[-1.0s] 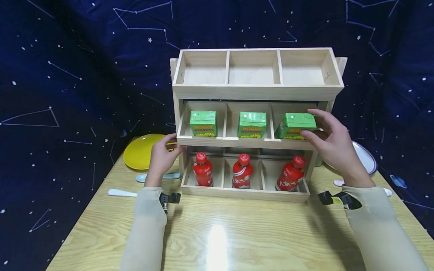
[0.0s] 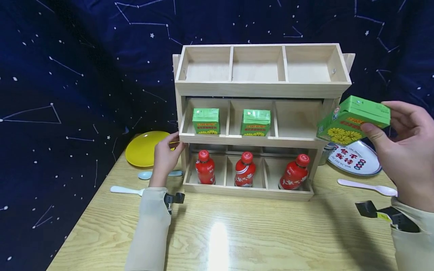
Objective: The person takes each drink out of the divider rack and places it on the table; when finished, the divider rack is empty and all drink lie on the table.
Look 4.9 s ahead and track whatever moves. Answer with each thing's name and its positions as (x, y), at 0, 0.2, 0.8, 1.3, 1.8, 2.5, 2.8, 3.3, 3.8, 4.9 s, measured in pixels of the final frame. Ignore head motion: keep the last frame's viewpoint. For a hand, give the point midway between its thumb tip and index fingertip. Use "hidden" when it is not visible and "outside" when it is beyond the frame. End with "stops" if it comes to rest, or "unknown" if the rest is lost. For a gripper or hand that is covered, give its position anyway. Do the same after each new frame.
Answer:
green drink carton: (353, 121) (368, 133) (349, 161) (333, 167) (326, 166) stops
green drink carton: (256, 123) (256, 123) (256, 123) (256, 123) (256, 123) (256, 123) (256, 123) (256, 123) (256, 123) (288, 130)
right hand: (376, 112) (393, 123) (368, 155) (348, 161) (340, 163) (354, 156) (347, 147) (305, 134) (268, 120) (302, 124)

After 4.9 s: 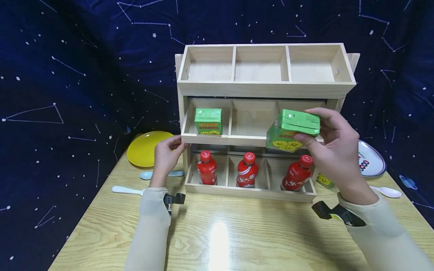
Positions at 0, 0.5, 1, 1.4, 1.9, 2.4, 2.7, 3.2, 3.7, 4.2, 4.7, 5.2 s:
green drink carton: (292, 130) (355, 154) (365, 178) (343, 183) (334, 184) stops
green drink carton: (208, 121) (208, 121) (208, 121) (208, 121) (208, 121) (208, 121) (208, 121) (208, 121) (208, 121) (208, 121) (212, 114) (245, 126)
right hand: (306, 124) (371, 146) (378, 172) (354, 176) (345, 178) (354, 172) (350, 166) (299, 147) (238, 128) (214, 118) (218, 111) (254, 119)

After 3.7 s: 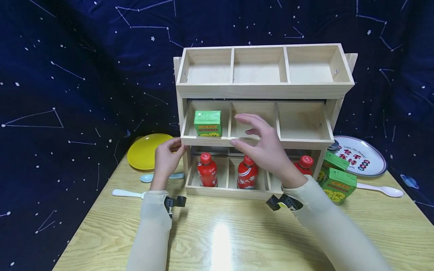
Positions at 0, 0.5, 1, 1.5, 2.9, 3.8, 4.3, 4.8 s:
green drink carton: (207, 123) (207, 123) (211, 116) (243, 128) (384, 192) (370, 191) (364, 186) (364, 186)
right hand: (238, 130) (213, 119) (217, 113) (253, 120) (392, 180) (379, 184) (381, 177) (360, 167)

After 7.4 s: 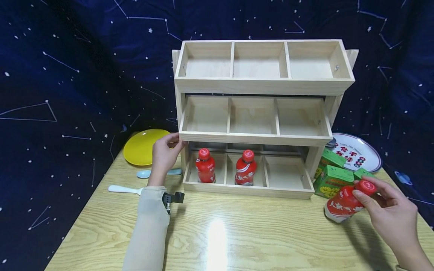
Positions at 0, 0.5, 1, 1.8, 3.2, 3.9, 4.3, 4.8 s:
red drink bottle: (348, 201) (347, 200) (360, 200) stops
red drink bottle: (246, 168) (246, 168) (246, 168) (246, 168) (250, 167) (292, 183) (311, 196) (311, 199)
right hand: (363, 184) (359, 184) (352, 174) (273, 165) (256, 156) (300, 167) (318, 178) (319, 182)

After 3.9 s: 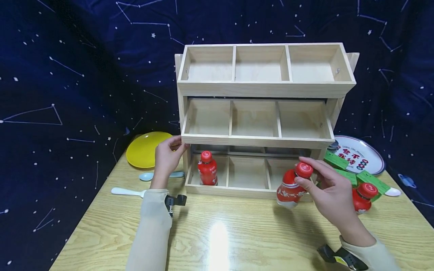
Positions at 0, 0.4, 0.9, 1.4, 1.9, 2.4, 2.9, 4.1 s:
red drink bottle: (294, 185) (313, 197) stops
red drink bottle: (207, 169) (207, 169) (207, 169) (207, 169) (207, 169) (207, 169) (207, 169) (240, 182)
right hand: (302, 169) (321, 180) (321, 185) (317, 183) (298, 178) (241, 175) (210, 159) (240, 168)

